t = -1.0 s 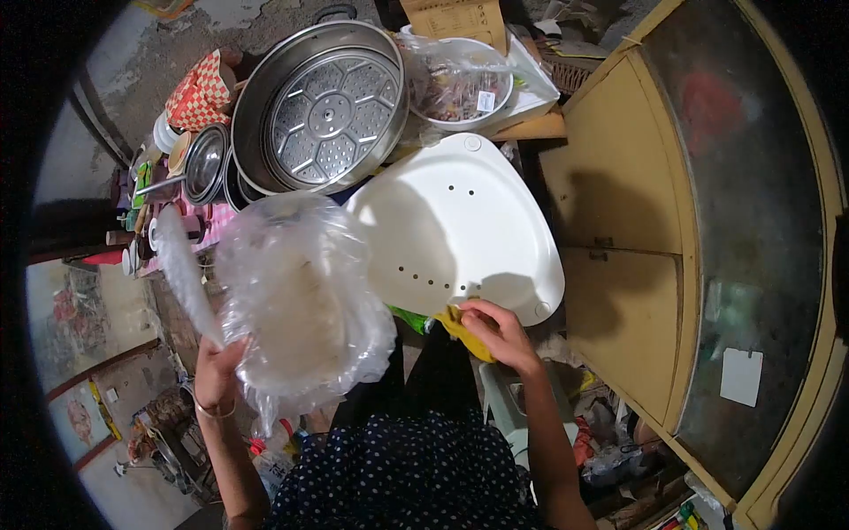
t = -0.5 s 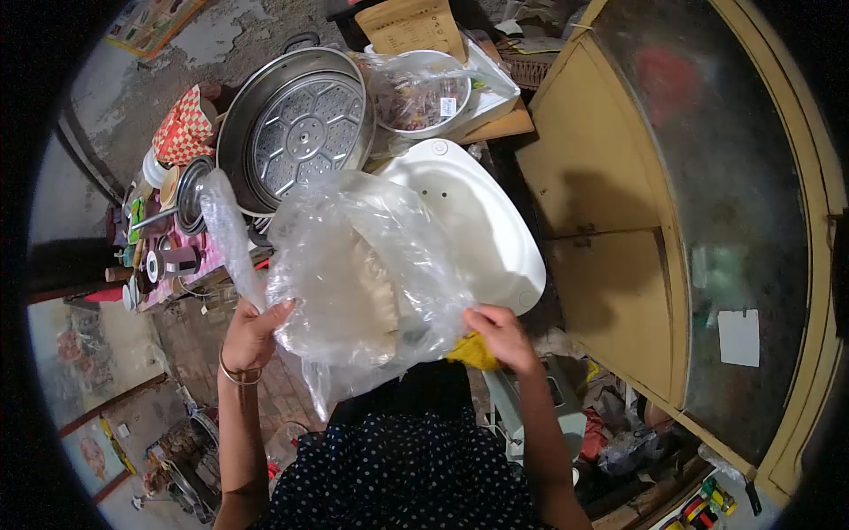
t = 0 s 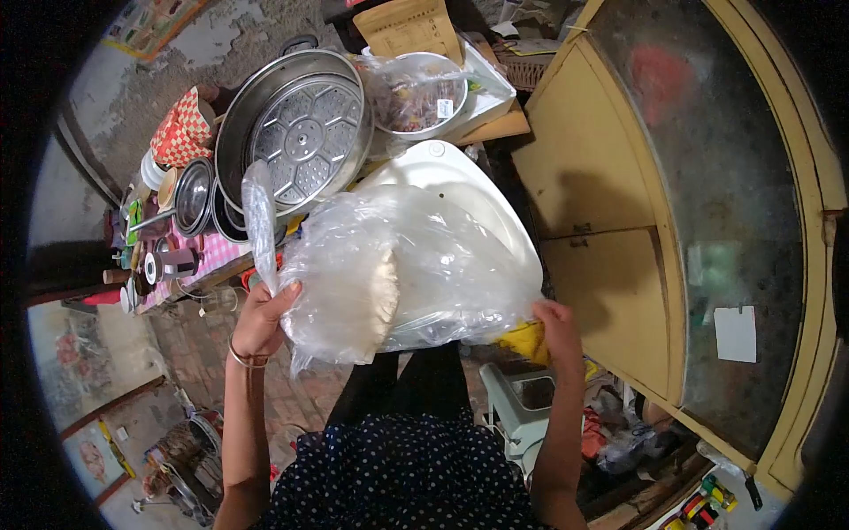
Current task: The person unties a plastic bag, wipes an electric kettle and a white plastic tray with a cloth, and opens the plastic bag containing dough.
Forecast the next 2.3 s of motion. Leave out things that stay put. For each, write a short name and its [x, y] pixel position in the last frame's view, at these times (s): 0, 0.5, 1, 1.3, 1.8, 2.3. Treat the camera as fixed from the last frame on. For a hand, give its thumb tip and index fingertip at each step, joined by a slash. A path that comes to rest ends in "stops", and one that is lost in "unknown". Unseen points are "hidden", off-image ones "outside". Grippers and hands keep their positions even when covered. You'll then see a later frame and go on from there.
clear plastic bag with dough: [391, 276] [430, 269] [458, 263] [446, 261] [419, 259] [441, 256]
yellow cloth: [524, 341] [521, 347] [474, 333] [487, 320] [505, 353] [394, 312]
left hand: [293, 287]/[303, 274] [371, 276]/[380, 271] [370, 270]/[377, 254] [279, 293]/[285, 265] [222, 304]/[234, 270] [325, 264]/[332, 243]
right hand: [535, 306]/[531, 313] [522, 323]/[535, 308] [473, 302]/[478, 309] [497, 287]/[499, 300] [526, 317]/[533, 295] [382, 286]/[393, 290]

